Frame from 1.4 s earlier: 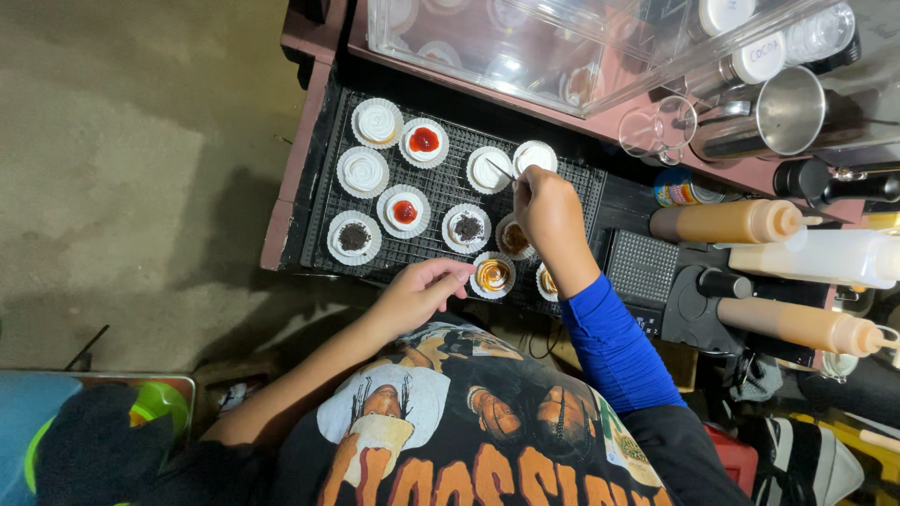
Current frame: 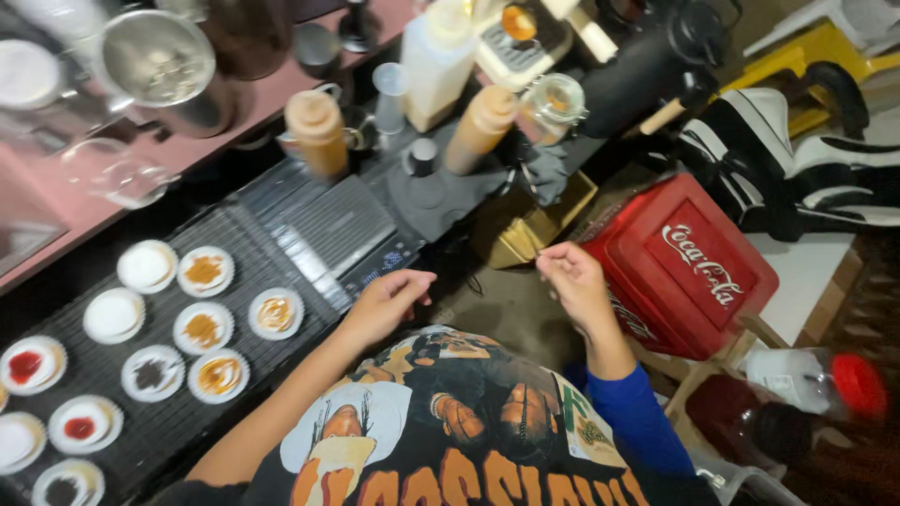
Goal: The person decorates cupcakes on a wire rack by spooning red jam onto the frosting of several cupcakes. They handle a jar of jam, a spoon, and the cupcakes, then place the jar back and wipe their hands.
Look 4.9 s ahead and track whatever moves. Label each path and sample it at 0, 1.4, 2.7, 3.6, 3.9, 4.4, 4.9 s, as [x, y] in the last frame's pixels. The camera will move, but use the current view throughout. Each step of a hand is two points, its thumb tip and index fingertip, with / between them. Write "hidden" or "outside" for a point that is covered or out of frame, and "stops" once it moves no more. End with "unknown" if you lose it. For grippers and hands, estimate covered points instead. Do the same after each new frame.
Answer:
amber caramel squeeze bottle: [318, 135] [318, 135] [275, 133] [654, 173] [643, 89] [527, 55] [508, 40]
thin metal utensil: [536, 246] [570, 174] hidden hidden hidden hidden hidden
left hand: [424, 285]/[435, 284] [544, 225]/[544, 192] [296, 292]/[289, 316] [455, 260]/[434, 271] [508, 257]/[485, 268] [456, 256]/[439, 273] [360, 200]/[352, 215]
right hand: [543, 263]/[542, 260] [573, 181]/[574, 170] [271, 168]/[289, 116] [629, 185]/[678, 152] [616, 116]/[657, 86] [515, 82]/[545, 26] [533, 129]/[511, 127]

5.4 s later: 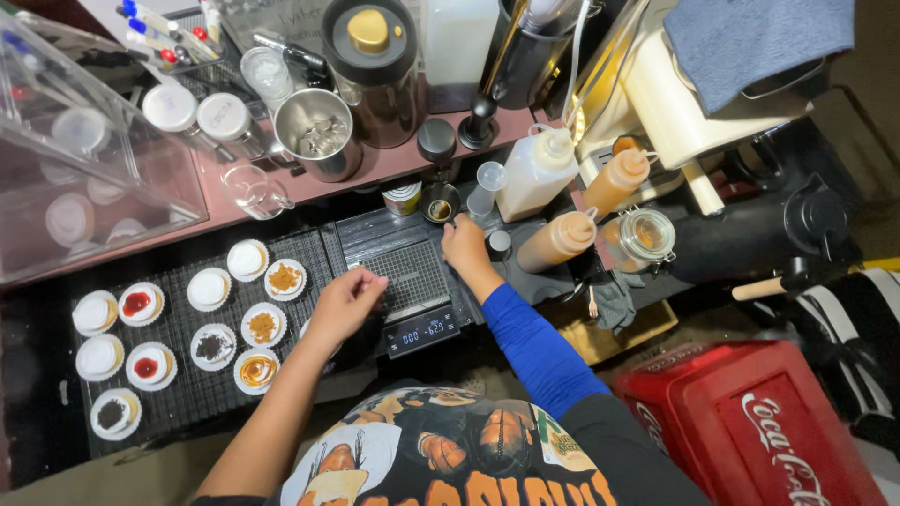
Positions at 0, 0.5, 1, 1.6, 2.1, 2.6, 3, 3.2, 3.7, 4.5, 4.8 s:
small metal cup: [440, 205] [618, 276] [672, 236] [684, 225] stops
tin can with yellow label: [402, 198] [402, 198] [402, 198] [402, 196] [385, 205] [383, 205] [382, 205] [382, 204] [376, 203] stops
clip-top glass jar of brown crumbs: hidden [443, 172] [443, 172] [443, 172] [461, 175] [440, 184] [441, 178] [437, 178] [436, 181] [436, 190] [442, 194]
left hand: [385, 280]/[381, 290] [409, 270]/[405, 277] [445, 219]/[440, 218] [422, 207]/[380, 202] [401, 217]/[365, 206] [399, 217]/[362, 208] [398, 218]/[360, 205] [396, 218]/[359, 206] [394, 218]/[352, 204] [435, 264]/[421, 236] [435, 264]/[421, 236]
right hand: [444, 221]/[452, 225] [629, 305]/[633, 298] [675, 256]/[678, 265] [448, 256]/[449, 237] [445, 174]/[463, 174] [434, 201]/[453, 205] [408, 189]/[472, 160] [408, 180]/[464, 152] [410, 185]/[466, 156] [409, 181]/[462, 162] [423, 198]/[464, 162]

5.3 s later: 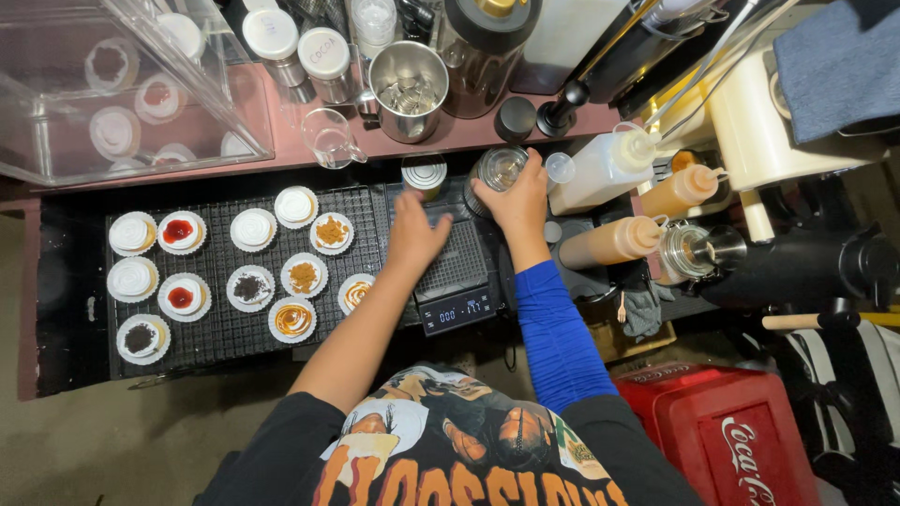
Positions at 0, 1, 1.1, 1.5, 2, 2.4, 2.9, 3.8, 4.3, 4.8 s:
clip-top glass jar of brown crumbs: [496, 179] [600, 335] [608, 340] [608, 340] [618, 370] [646, 402] [534, 351] [459, 282] stops
black digital scale: [451, 274] [451, 274] [451, 274] [447, 272] [449, 268] [467, 233] [461, 207] stops
left hand: [450, 217]/[421, 195] [534, 162]/[520, 156] [544, 158]/[532, 150] [475, 298]/[455, 251] [461, 332]/[420, 271] [471, 293]/[435, 223] [448, 309]/[422, 254] [436, 256]/[426, 236] [456, 310]/[485, 248] [454, 312]/[485, 254]
right hand: [474, 183]/[532, 148] [589, 375]/[645, 301] [595, 382]/[652, 307] [595, 376]/[645, 306] [609, 401]/[642, 324] [632, 428]/[670, 355] [530, 372]/[555, 299] [455, 315]/[473, 243] [477, 303]/[490, 281] [501, 312]/[521, 299]

